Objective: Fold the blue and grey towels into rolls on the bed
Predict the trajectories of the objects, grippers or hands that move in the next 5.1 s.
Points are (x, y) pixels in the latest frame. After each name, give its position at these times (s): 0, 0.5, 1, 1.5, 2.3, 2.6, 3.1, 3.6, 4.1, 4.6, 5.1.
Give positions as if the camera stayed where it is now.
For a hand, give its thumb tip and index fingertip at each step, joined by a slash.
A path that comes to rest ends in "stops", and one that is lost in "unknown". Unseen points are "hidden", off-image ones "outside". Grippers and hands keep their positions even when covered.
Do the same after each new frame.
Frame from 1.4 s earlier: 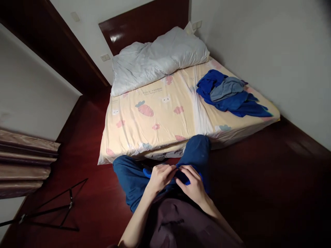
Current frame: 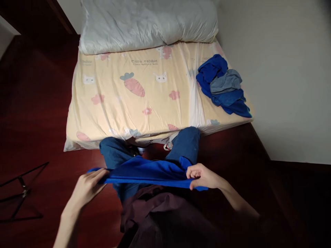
blue towel: (150, 173) (138, 179) (144, 137) (132, 90) (135, 109) (125, 67) (133, 96) (138, 110) stops
left hand: (107, 178)/(109, 177) (65, 193)/(75, 183) (44, 126)/(49, 123) (9, 87)/(9, 86) (40, 89)/(37, 90) unknown
right hand: (187, 189)/(190, 182) (191, 179)/(189, 179) (210, 111)/(206, 111) (221, 76)/(215, 77) unknown

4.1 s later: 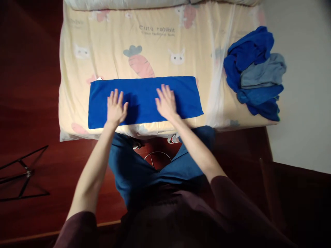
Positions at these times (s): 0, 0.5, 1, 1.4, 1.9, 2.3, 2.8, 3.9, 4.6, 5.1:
left hand: (128, 104)/(122, 94) (141, 107)/(137, 97) (109, 111)/(97, 105) (112, 114)/(101, 105) (142, 94)/(141, 85) (131, 89)/(127, 81) (107, 87)/(97, 79) (128, 154)/(127, 146) (149, 128)/(150, 123) (151, 122)/(153, 122)
right hand: (156, 102)/(157, 90) (143, 106)/(143, 96) (188, 103)/(193, 95) (184, 105)/(188, 96) (142, 95)/(139, 86) (153, 88)/(154, 77) (186, 83)/(192, 74) (202, 134)/(198, 132) (201, 131)/(197, 130) (157, 82)/(153, 81)

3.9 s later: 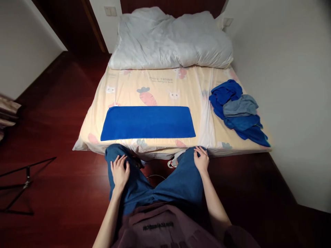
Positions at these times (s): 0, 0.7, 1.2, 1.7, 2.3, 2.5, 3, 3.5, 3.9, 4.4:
blue towel: (148, 123) (148, 123) (148, 123) (145, 123) (146, 122) (147, 123) (147, 117) (144, 97) (149, 115) (154, 144)
left hand: (128, 162)/(129, 156) (149, 142)/(151, 139) (152, 138)/(153, 138) (155, 136)/(156, 140) (153, 135)/(155, 139) (153, 135)/(154, 139) (139, 133)/(139, 138) (94, 72)/(92, 75) (102, 102)/(97, 91) (114, 104)/(110, 100)
right hand: (196, 152)/(192, 150) (194, 149)/(191, 148) (158, 109)/(156, 108) (150, 106)/(151, 106) (149, 105)/(149, 104) (149, 106)/(149, 105) (154, 90)/(154, 89) (181, 67)/(185, 67) (205, 99)/(205, 98) (197, 106)/(200, 106)

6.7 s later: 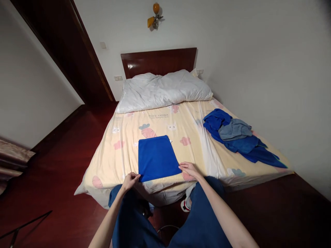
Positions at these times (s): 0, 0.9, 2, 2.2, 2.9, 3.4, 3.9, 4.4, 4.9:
blue towel: (157, 158) (158, 159) (158, 155) (158, 154) (158, 149) stops
left hand: (142, 174)/(138, 180) (143, 140)/(141, 141) (143, 138)/(142, 138) (143, 137)/(141, 137) (152, 138)/(147, 134) (157, 152)/(155, 145) (157, 162)/(155, 154) (137, 183)/(137, 177) (140, 171)/(138, 169)
right hand: (178, 167)/(180, 165) (167, 137)/(168, 138) (167, 135)/(168, 135) (167, 134)/(168, 134) (161, 137)/(163, 132) (161, 150)/(162, 143) (162, 160)/(163, 151) (199, 175)/(196, 171) (185, 166)/(186, 168)

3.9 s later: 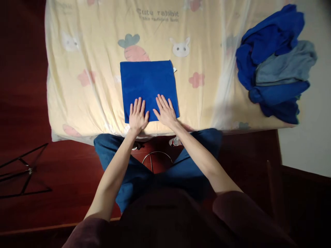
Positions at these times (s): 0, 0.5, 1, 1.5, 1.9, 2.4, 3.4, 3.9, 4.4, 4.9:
blue towel: (149, 90) (149, 90) (149, 90) (150, 92) (150, 94) (152, 98) stops
left hand: (149, 111)/(145, 99) (122, 138)/(122, 129) (124, 123)/(121, 119) (130, 122)/(129, 116) (130, 121)/(130, 120) (133, 132)/(131, 124) (128, 123)/(128, 125) (127, 122)/(126, 126) (126, 120)/(127, 121) (127, 121)/(124, 117)
right hand: (156, 108)/(157, 95) (200, 129)/(197, 123) (186, 118)/(186, 118) (179, 116)/(179, 111) (176, 115)/(175, 114) (174, 127)/(173, 118) (179, 118)/(178, 120) (181, 116)/(182, 121) (181, 115)/(177, 116) (183, 113)/(180, 113)

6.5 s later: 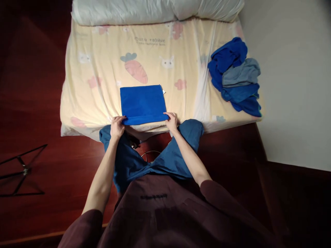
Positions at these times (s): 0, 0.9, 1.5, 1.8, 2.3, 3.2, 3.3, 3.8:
blue towel: (143, 104) (145, 106) (145, 106) (144, 105) (145, 105) (144, 110) stops
left hand: (122, 125)/(128, 118) (124, 119)/(122, 117) (128, 122)/(126, 114) (133, 125)/(134, 115) (128, 123)/(132, 114) (122, 124)/(122, 118) (122, 122)/(120, 117) (121, 122)/(119, 117)
right hand: (169, 121)/(163, 113) (167, 112)/(167, 114) (164, 115)/(165, 109) (159, 120)/(156, 114) (163, 118)/(158, 111) (163, 116)/(163, 113) stops

